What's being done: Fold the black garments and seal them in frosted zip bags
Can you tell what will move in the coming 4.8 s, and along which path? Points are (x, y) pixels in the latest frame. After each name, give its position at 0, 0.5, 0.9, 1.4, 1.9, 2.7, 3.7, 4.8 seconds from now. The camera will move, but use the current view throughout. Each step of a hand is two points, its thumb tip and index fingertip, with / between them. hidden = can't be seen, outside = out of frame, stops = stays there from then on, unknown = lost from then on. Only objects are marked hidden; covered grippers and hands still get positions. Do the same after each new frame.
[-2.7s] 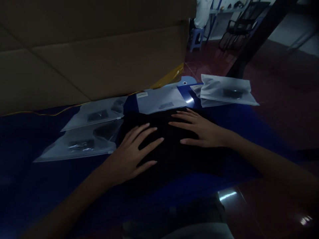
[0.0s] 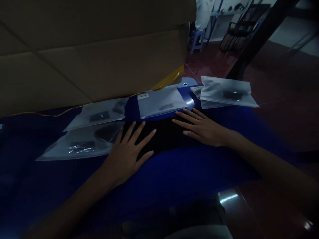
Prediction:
black garment: (164, 135) (165, 134) (167, 134) (169, 134) (172, 134) (161, 142) (164, 139) (168, 134)
right hand: (184, 134)/(173, 120) (188, 129)/(177, 116) (191, 119)/(187, 109) (191, 123)/(185, 115) (195, 121)/(190, 110) (177, 149)/(160, 124) (177, 144)/(164, 129) (180, 128)/(184, 111)

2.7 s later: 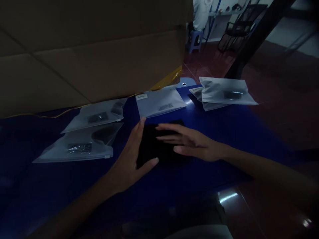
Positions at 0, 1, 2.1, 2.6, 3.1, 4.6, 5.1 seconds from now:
black garment: (160, 143) (163, 140) (167, 134) (165, 135) (158, 147) (166, 149) (167, 154)
frosted zip bag: (159, 104) (159, 104) (159, 104) (159, 104) (159, 104) (155, 110) (153, 117)
left hand: (157, 157)/(144, 120) (148, 152)/(167, 140) (161, 180)/(171, 150) (160, 166)/(169, 143) (159, 160)/(162, 133) (152, 145)/(148, 123) (141, 137)/(146, 134)
right hand: (176, 150)/(159, 125) (176, 145)/(163, 129) (180, 129)/(183, 111) (178, 134)/(173, 115) (171, 175)/(155, 157) (179, 155)/(166, 146) (179, 149)/(167, 150)

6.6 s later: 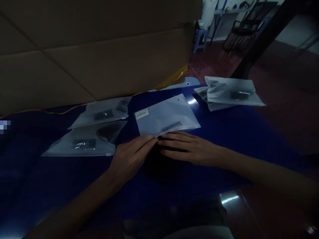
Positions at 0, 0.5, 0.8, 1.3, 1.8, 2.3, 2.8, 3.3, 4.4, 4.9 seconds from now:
black garment: (165, 158) (167, 148) (169, 152) (169, 147) (168, 142) (168, 134) (167, 127) (167, 122) hidden hidden
frosted zip bag: (167, 117) (163, 121) (157, 122) (166, 123) (166, 121) (167, 122) (165, 121) (171, 120) (175, 128) (166, 122)
left hand: (150, 145)/(156, 139) (149, 143)/(154, 145) (153, 147)/(157, 148) (154, 146)/(159, 147) (153, 143)/(157, 144) (155, 146)/(160, 148) (151, 143)/(162, 139) (152, 143)/(160, 136) (161, 159)/(169, 155) (151, 145)/(155, 145)
right hand: (176, 153)/(162, 152) (185, 137)/(166, 133) (181, 146)/(161, 138) (186, 136)/(170, 130) (181, 143)/(171, 133) (185, 137)/(169, 130) (182, 138)/(171, 132) (180, 135)/(175, 125) (172, 161)/(174, 164) (191, 127)/(188, 131)

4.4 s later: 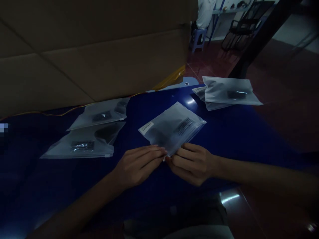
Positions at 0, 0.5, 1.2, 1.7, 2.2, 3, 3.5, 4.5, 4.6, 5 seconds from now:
frosted zip bag: (172, 128) (164, 122) (159, 137) (159, 138) (159, 139) (158, 135) (99, 105) (95, 106) stops
frosted zip bag: (230, 90) (230, 90) (230, 90) (230, 90) (230, 90) (230, 90) (230, 90) (228, 91) (221, 94) (176, 117)
left hand: (159, 160)/(167, 156) (150, 146)/(154, 146) (158, 166)/(161, 133) (164, 169)/(161, 129) (164, 169)/(161, 131) (144, 142)/(159, 130) (90, 113)/(94, 99) (156, 156)/(168, 147) (156, 155)/(167, 145) (157, 156)/(166, 144)
right hand: (170, 161)/(172, 164) (189, 127)/(186, 131) (185, 153)/(180, 152) (170, 165)/(161, 131) (170, 166)/(160, 132) (170, 167)/(161, 129) (170, 152)/(164, 122) (192, 110)/(197, 96) (187, 115)/(190, 101) (172, 148)/(163, 145)

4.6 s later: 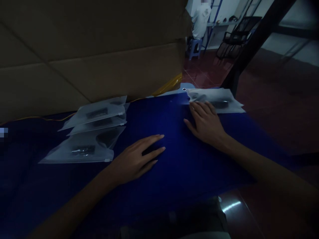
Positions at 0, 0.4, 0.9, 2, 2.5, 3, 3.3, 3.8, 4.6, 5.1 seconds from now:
frosted zip bag: (215, 100) (174, 121) (168, 122) (151, 131) (150, 132) (157, 129) (162, 123) (161, 122) (166, 125) (166, 131)
black garment: hidden hidden hidden hidden hidden hidden hidden hidden (164, 127) (166, 135)
left hand: (154, 158)/(166, 149) (156, 160)/(164, 147) (148, 145)/(150, 133) (142, 140)/(151, 136) (160, 156)/(165, 155) (141, 141)/(147, 140) (136, 137)/(138, 138) (139, 137)/(141, 137) (148, 144)/(151, 143) (152, 150)/(160, 142)
right hand: (185, 120)/(188, 106) (170, 152)/(162, 148) (185, 129)/(171, 124) (177, 144)/(176, 149) (168, 157)/(167, 156) (178, 150)/(183, 152) (186, 135)/(191, 137) (185, 134)/(185, 130) (176, 143)/(163, 133) (176, 141)/(166, 136)

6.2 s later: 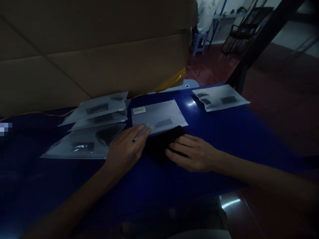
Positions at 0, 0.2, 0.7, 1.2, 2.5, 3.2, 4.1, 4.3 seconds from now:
frosted zip bag: (158, 117) (157, 116) (158, 108) stops
black garment: (164, 145) (163, 142) (167, 145) (169, 143) (165, 136) (164, 135) (169, 156) (168, 151)
left hand: (145, 139)/(151, 128) (142, 140)/(150, 132) (156, 153)/(151, 120) (155, 153)/(153, 123) (142, 139)/(138, 124) (132, 144)/(132, 144) (149, 160)/(158, 151) (151, 175)/(164, 148)
right hand: (173, 156)/(166, 154) (175, 153)/(167, 147) (178, 140)/(170, 130) (177, 137)/(172, 127) (193, 119)/(191, 105) (195, 132)/(195, 130) (190, 142)/(189, 143) (188, 145)/(181, 135)

